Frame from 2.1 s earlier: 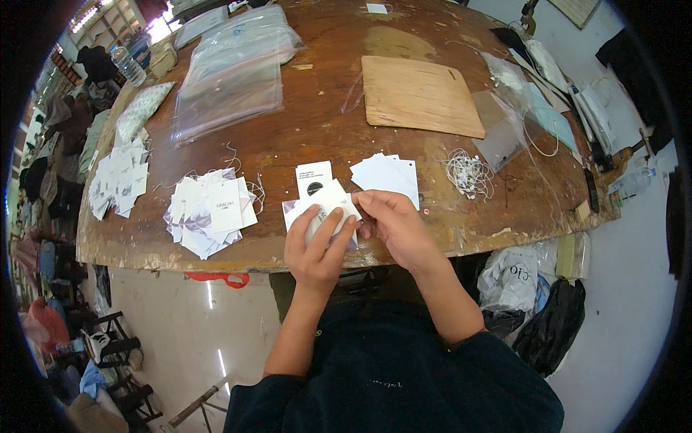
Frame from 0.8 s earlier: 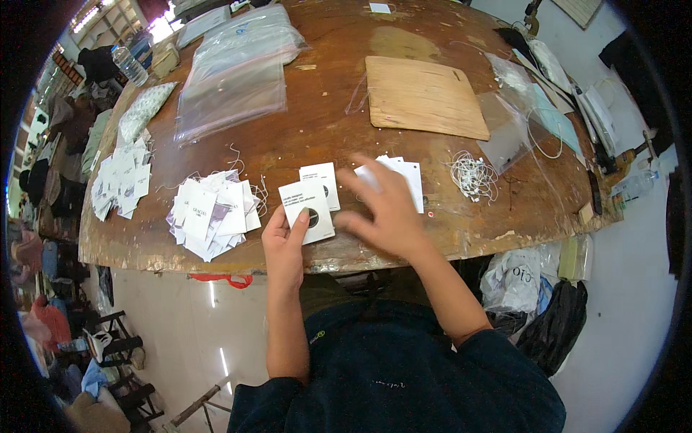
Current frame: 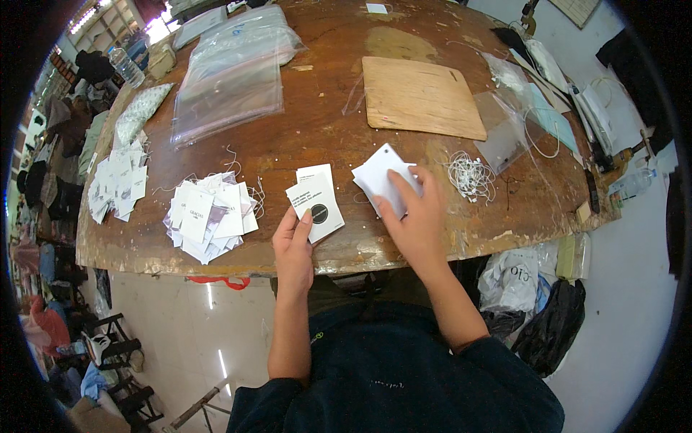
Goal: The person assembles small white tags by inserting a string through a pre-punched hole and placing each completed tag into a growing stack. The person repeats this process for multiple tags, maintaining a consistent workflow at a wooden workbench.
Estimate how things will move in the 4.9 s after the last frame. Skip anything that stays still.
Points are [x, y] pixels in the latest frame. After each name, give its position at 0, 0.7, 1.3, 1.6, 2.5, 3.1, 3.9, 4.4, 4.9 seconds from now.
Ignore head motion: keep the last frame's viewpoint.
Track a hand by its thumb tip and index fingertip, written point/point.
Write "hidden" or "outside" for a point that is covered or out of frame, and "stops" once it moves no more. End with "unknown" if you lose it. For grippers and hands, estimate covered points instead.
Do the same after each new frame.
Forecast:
printed card with black circle: [316, 208] [337, 186] [330, 186] [340, 187] [392, 217] [356, 197] [352, 203] [263, 208] hidden
white tag with purple printed front: [384, 175] [336, 214] [336, 217] [344, 216] [379, 240] [349, 226] [343, 213] [254, 219] [226, 232]
white tag string: hidden hidden hidden hidden [407, 197] [401, 205] [369, 204] [290, 204] hidden
printed card with black circle: [316, 173] [316, 173] [316, 173] [316, 173] [316, 173] [316, 173] [316, 173] [316, 173] [317, 189]
left hand: [305, 212]/[311, 197] [324, 207]/[330, 194] [316, 209]/[319, 197] [323, 210]/[325, 198] [366, 231]/[370, 211] [339, 218]/[340, 206] [351, 228]/[359, 213] [277, 230]/[276, 213] [335, 200]/[303, 178]
right hand: [373, 205]/[387, 179] [334, 238]/[337, 199] [419, 206]/[421, 187] [455, 188]/[457, 176] [452, 190]/[418, 183] [425, 192]/[420, 183] [369, 206]/[361, 207] [395, 166]/[403, 167] [380, 204]/[396, 181]

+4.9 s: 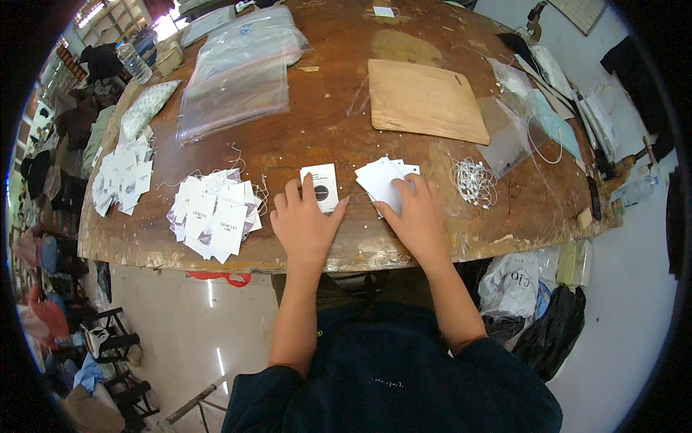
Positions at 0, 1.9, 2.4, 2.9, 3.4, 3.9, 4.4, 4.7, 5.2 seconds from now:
printed card with black circle: [320, 187] [352, 179] [356, 175] [355, 176] [366, 183] [399, 201] [368, 187] [365, 191] [358, 198]
white tag with purple printed front: [385, 181] [345, 206] [346, 203] [345, 204] [356, 210] [387, 227] [360, 214] stops
white tag string: hidden hidden hidden hidden [493, 169] [383, 180] [413, 205] [375, 194] [369, 191]
left hand: [337, 200]/[306, 178] [336, 197]/[340, 186] [337, 194]/[342, 184] [333, 196]/[333, 184] [346, 201]/[345, 189] [377, 213]/[381, 201] [352, 205]/[350, 193] [353, 208]/[349, 195] [357, 215]/[353, 199]
right hand: [382, 205]/[399, 183] [346, 236]/[349, 197] [345, 232]/[349, 194] [427, 196]/[434, 179] [505, 157]/[502, 158] [379, 201]/[373, 181] [443, 180]/[438, 184] [375, 193]/[374, 189] [374, 195]/[376, 193]

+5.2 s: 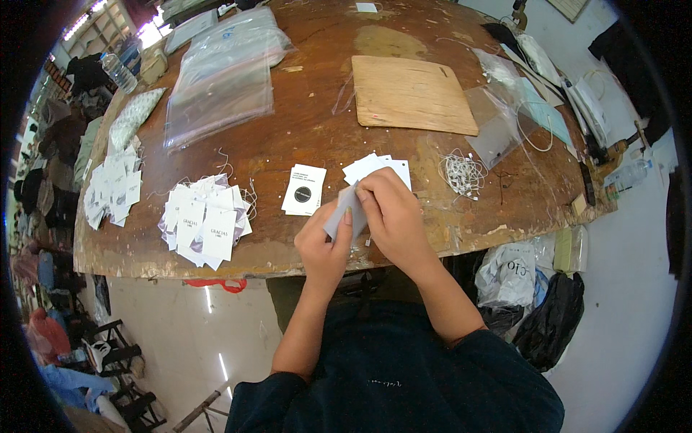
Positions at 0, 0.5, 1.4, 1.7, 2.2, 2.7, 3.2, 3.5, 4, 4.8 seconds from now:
printed card with black circle: [345, 197] [329, 201] hidden hidden hidden hidden hidden hidden hidden hidden
white tag with purple printed front: [345, 213] [319, 216] [219, 236] stops
white tag string: [357, 189] [363, 229] hidden hidden hidden hidden hidden hidden hidden hidden
printed card with black circle: [305, 189] [305, 189] [305, 189] [310, 184] [308, 209] [312, 203] [326, 180] [326, 180] [329, 181] [336, 184]
white tag with purple printed front: [372, 167] [372, 167] [372, 167] [372, 167] [370, 178] [369, 172] [326, 210] [325, 210] [326, 211] [343, 213]
left hand: [347, 214]/[341, 198] [336, 238]/[346, 225] [267, 215]/[255, 199] [270, 212]/[262, 196] [306, 213]/[302, 195] [302, 206]/[305, 191] [315, 203]/[318, 188] [315, 202]/[320, 190] [315, 203]/[322, 192] [323, 202]/[326, 192]
right hand: [362, 193]/[364, 191] [348, 207]/[337, 206] [312, 217]/[314, 184] [318, 211]/[317, 176] [369, 205]/[381, 178] [368, 204]/[373, 177] [330, 239]/[328, 200] [328, 239]/[327, 201] [329, 239]/[329, 203] [444, 192]/[446, 180]

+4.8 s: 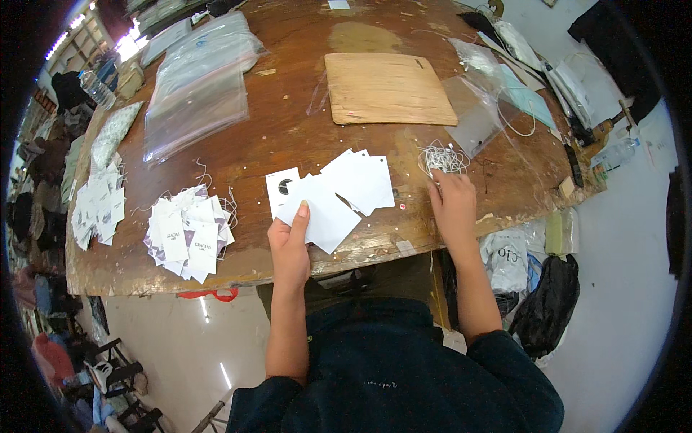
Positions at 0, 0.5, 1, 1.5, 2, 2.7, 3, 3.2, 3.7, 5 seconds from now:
printed card with black circle: [314, 186] [322, 189] [358, 208] [365, 219] [359, 216] [338, 198] [325, 197] [326, 201] [327, 206] hidden
white tag with purple printed front: [320, 215] [324, 219] [350, 238] [353, 246] [350, 243] [332, 226] [329, 223] [329, 224] [312, 219] [192, 226]
white tag string: [436, 176] [445, 138] [362, 187] [356, 186] [366, 173] [364, 196] [344, 197] [340, 194] [353, 240] hidden
left hand: [302, 206]/[305, 194] [306, 207]/[314, 200] [340, 224]/[342, 191] [341, 234]/[350, 217] [339, 232]/[346, 216] [321, 214]/[327, 203] [323, 215]/[329, 208] [328, 220]/[328, 209] [336, 239]/[345, 232] [297, 216]/[288, 189]
right hand: [426, 185]/[427, 173] [462, 145]/[452, 135] [407, 177]/[361, 175] [411, 169]/[352, 167] [401, 168]/[361, 152] [389, 174]/[385, 169] [345, 200]/[349, 197] [345, 196]/[347, 194] [338, 198]/[338, 206] [306, 204]/[291, 203]

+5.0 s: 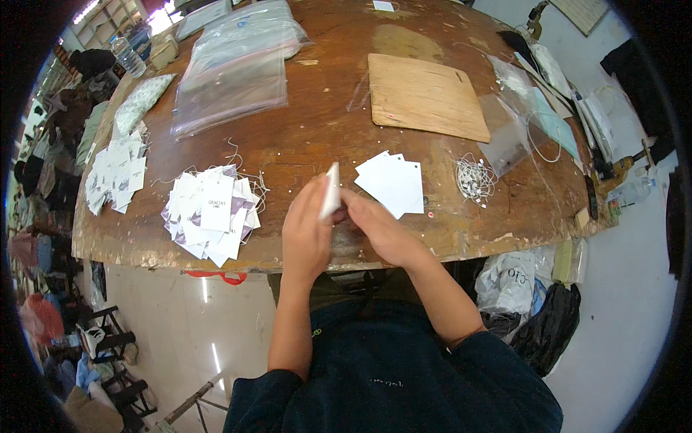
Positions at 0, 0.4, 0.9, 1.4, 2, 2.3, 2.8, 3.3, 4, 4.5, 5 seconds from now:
printed card with black circle: [331, 192] [322, 202] [329, 200] [342, 180] [344, 181] [353, 183] [357, 192] [386, 228] [335, 193] [335, 203] [308, 197]
white tag with purple printed front: [386, 179] [385, 175] [381, 172] [342, 207] [352, 211] [363, 213] [360, 221] [373, 251] [334, 227] [334, 230] [297, 218]
white tag string: hidden hidden hidden hidden hidden [465, 176] [480, 153] [352, 190] [352, 199] [350, 196] [339, 210]
left hand: [329, 209]/[323, 181] [308, 202]/[323, 192] [310, 198]/[322, 181] [329, 199]/[337, 188] [332, 199]/[336, 187] [343, 201]/[345, 190] [344, 205]/[351, 196] [369, 242]/[383, 221] [327, 213]/[334, 204] [336, 219]/[341, 210] [323, 228]/[328, 214]
right hand: [342, 199]/[323, 196] [378, 202]/[390, 177] [373, 205]/[381, 177] [340, 236]/[342, 198] [447, 194]/[450, 183] [466, 182]/[466, 175] [495, 153]/[490, 142] [400, 190]/[373, 184] [355, 198]/[356, 198] [350, 202]/[355, 197] [342, 190]/[334, 204]

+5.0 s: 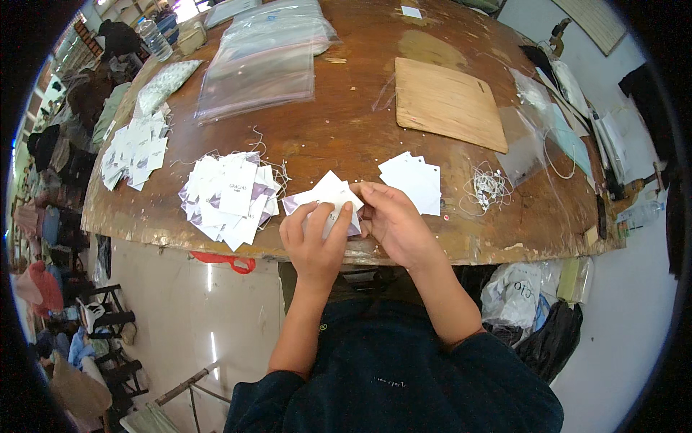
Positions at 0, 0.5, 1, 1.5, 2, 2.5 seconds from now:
white tag with purple printed front: [322, 205] [240, 193] hidden hidden hidden hidden
pile of strung white and purple tags: [229, 198] [229, 198] [209, 181] [153, 153] [149, 147] [156, 150]
left hand: [342, 221]/[348, 206] [265, 205]/[249, 176] [244, 192]/[230, 165] [182, 157]/[170, 141] [176, 150]/[162, 132] [340, 198]/[341, 166]
right hand: [364, 184]/[355, 196] [358, 175]/[365, 163] [350, 214]/[358, 199] [345, 217]/[354, 203] [346, 214]/[354, 201] [409, 202]/[421, 186]

